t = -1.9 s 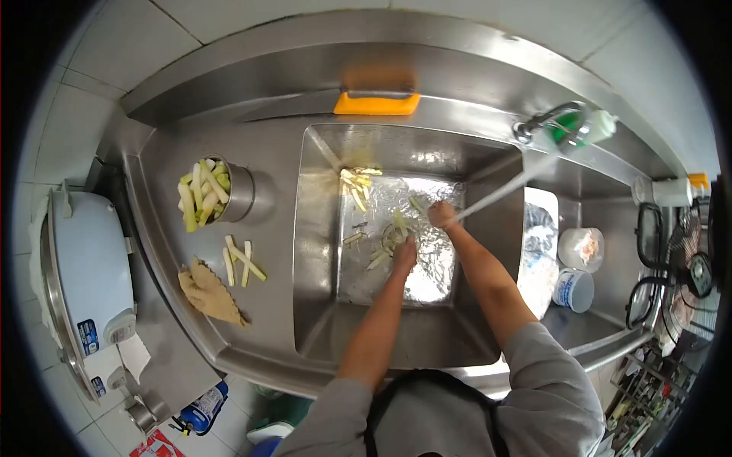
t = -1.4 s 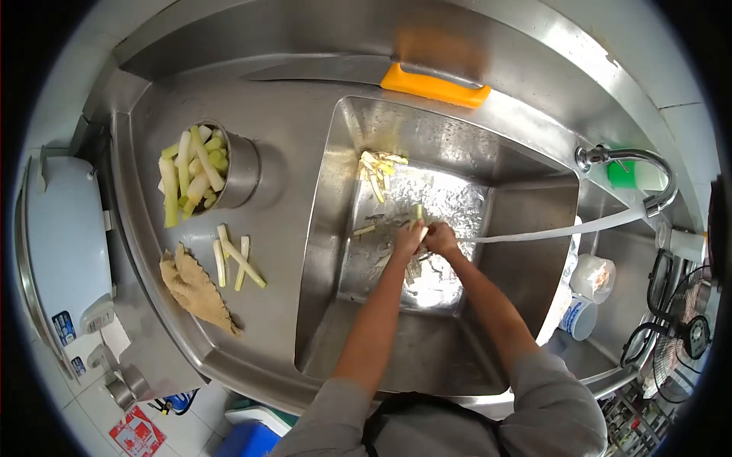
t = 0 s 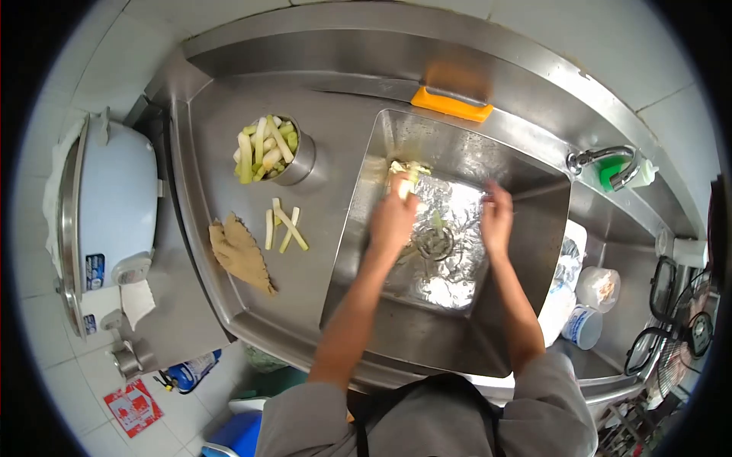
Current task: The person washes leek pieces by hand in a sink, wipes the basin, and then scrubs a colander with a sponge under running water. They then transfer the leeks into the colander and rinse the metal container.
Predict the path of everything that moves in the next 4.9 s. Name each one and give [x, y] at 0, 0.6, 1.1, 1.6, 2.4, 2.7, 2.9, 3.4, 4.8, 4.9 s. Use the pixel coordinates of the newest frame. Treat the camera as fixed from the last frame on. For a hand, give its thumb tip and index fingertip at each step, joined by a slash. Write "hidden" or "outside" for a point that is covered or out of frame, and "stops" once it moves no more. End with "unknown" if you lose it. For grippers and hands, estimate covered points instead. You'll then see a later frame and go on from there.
bunch of leek pieces: [407, 186] [301, 196] stops
bunch of leek pieces: hidden [408, 184] [443, 206] [510, 203] [513, 218] [502, 234] [498, 233] [489, 222] [507, 227] [504, 229]
left hand: [412, 194]/[404, 177] [295, 202]/[287, 191] [451, 207]/[439, 192] [519, 190]/[521, 204] [529, 212]/[523, 216] [510, 229]/[505, 232] [492, 215]/[487, 212] [494, 197]/[497, 205] [520, 203]/[507, 208] [511, 198]/[510, 218]
right hand: [489, 200]/[490, 183] [411, 186]/[414, 177] [447, 224]/[451, 218] [614, 156]/[609, 172] [534, 207]/[534, 213] [509, 230]/[515, 222] [508, 239]/[512, 233] [501, 213]/[505, 216] [519, 234]/[525, 230] [518, 221]/[522, 221]

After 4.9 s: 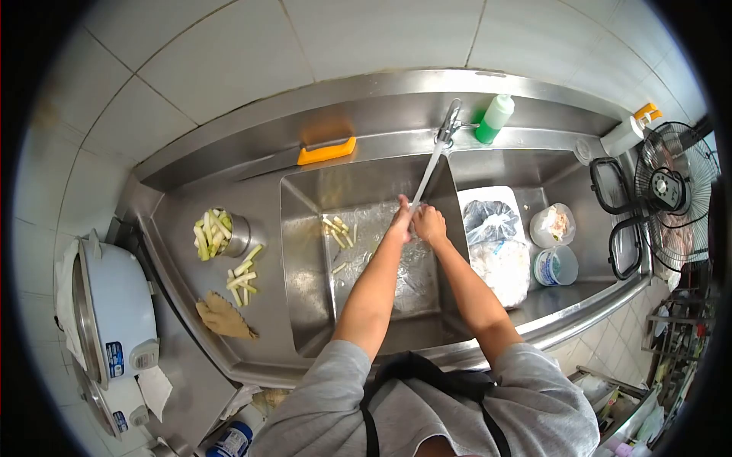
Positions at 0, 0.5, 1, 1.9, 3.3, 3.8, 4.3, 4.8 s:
bunch of leek pieces: [413, 222] [413, 232] [420, 220] [248, 274] [255, 296] stops
bunch of leek pieces: [339, 230] [339, 230] [339, 230] [346, 234] [398, 233] [408, 205] [422, 198] [415, 177]
left hand: [406, 196]/[418, 211] [407, 205]/[415, 209] [423, 224]/[418, 217] [244, 279]/[234, 261] [400, 222]/[405, 223] [411, 196]/[414, 202] [419, 185]/[427, 187] [412, 173]/[410, 174]
right hand: [411, 209]/[419, 208] [408, 198]/[406, 205] [463, 123]/[462, 119] [344, 235]/[352, 225] [397, 198]/[393, 204] [462, 115]/[465, 128] [468, 115]/[456, 128] [418, 173]/[411, 174]

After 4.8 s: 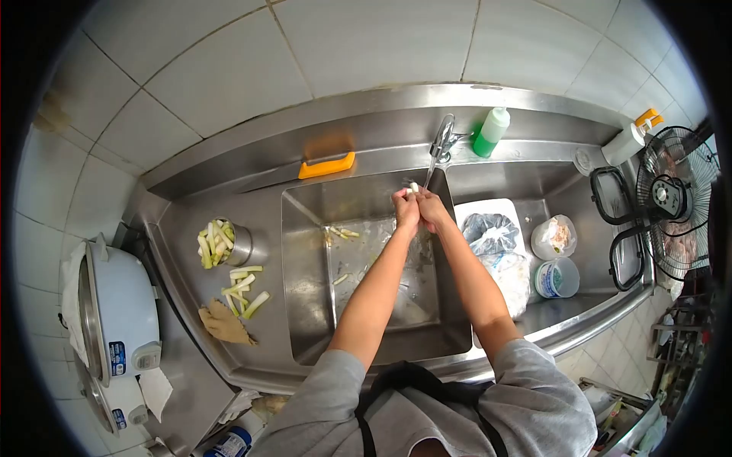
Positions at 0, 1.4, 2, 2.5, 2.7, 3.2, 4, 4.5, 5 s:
bunch of leek pieces: [413, 191] [418, 199] [422, 196] [419, 201] [420, 196] [419, 196] [398, 199] [404, 218] [383, 235]
left hand: [409, 187]/[408, 188] [407, 212]/[407, 211] [415, 194]/[415, 191] [405, 192]/[405, 191] [406, 196]/[406, 196] [407, 202]/[401, 216] [405, 203]/[401, 204] [415, 225]/[401, 214] [392, 231]/[386, 235]
right hand: [415, 188]/[409, 188] [419, 189]/[426, 200] [426, 186]/[428, 196] [427, 192]/[421, 199] [428, 192]/[428, 192] [425, 194]/[428, 190] [411, 179]/[407, 181] [411, 201]/[406, 199] [385, 206]/[382, 199]

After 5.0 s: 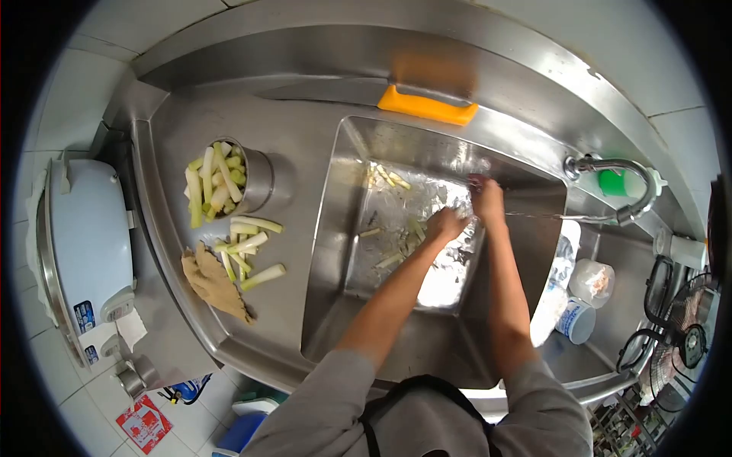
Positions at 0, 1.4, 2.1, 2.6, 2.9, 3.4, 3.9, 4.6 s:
bunch of leek pieces: [456, 219] [519, 205] [506, 227] [511, 225] [511, 225] [516, 219] [518, 221] [499, 211]
left hand: [468, 217]/[455, 216] [529, 208]/[523, 199] [516, 237]/[522, 224] [519, 238]/[521, 217] [514, 241]/[520, 228] [514, 234]/[520, 216] [517, 236]/[504, 176] [507, 219]/[495, 177]
right hand: [473, 183]/[472, 172] [529, 210]/[513, 209] [520, 206]/[511, 205] [528, 213]/[522, 210] [525, 223]/[517, 210] [530, 217]/[522, 208] [532, 217]/[524, 211] [517, 207]/[517, 203]

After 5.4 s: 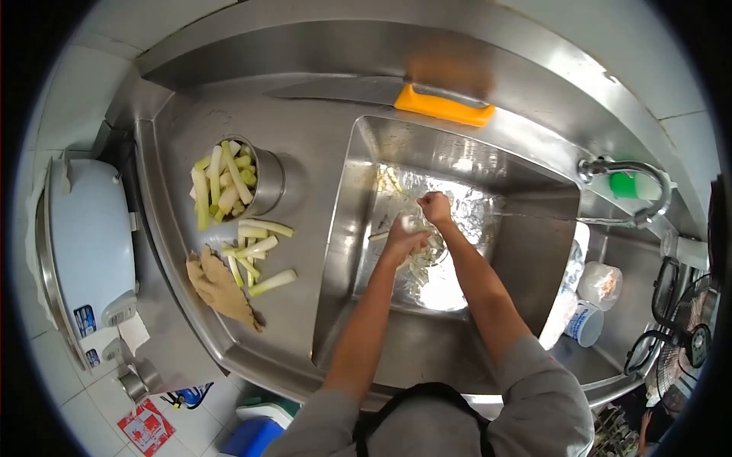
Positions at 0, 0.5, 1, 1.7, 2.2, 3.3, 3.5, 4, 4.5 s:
bunch of leek pieces: [409, 227] [394, 275] [476, 230] [492, 204] [536, 237] [527, 214] [526, 205] [524, 210] [519, 210]
left hand: [429, 231]/[402, 211] [403, 268]/[394, 257] [488, 226]/[480, 215] [512, 193]/[506, 188] [558, 219]/[550, 216] [541, 230]/[539, 193] [537, 222]/[538, 188] [532, 225]/[532, 192] [539, 218]/[527, 196]
right hand: [416, 201]/[422, 198] [403, 190]/[405, 181] [509, 195]/[505, 196] [526, 212]/[525, 214] [559, 194]/[555, 213] [547, 212]/[541, 210] [552, 195]/[544, 197] [545, 215]/[541, 211] [550, 202]/[535, 208]

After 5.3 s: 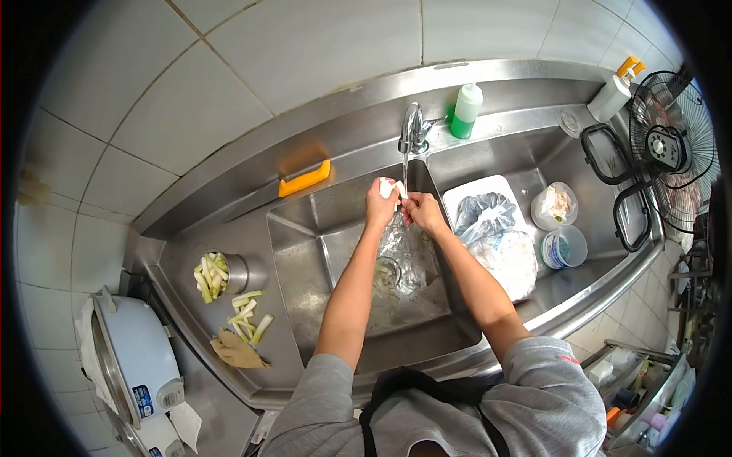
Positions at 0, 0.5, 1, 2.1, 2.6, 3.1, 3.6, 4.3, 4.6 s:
bunch of leek pieces: [391, 190] [395, 187] [395, 187] [386, 190] [388, 186] [389, 186] [389, 196] [402, 178] [392, 177]
left hand: [397, 186]/[393, 182] [396, 182]/[391, 179] [397, 184]/[392, 175] [397, 187]/[388, 183] [396, 184]/[387, 179] [400, 186]/[393, 183] [390, 200]/[384, 190] [399, 170]/[408, 175] [395, 165]/[395, 171]
right hand: [405, 197]/[401, 200] [405, 194]/[400, 201] [405, 196]/[403, 201] [399, 192]/[400, 187] [399, 189]/[394, 192] [404, 188]/[396, 188] [409, 194]/[408, 184] [401, 178]/[396, 180] [395, 173]/[387, 176]

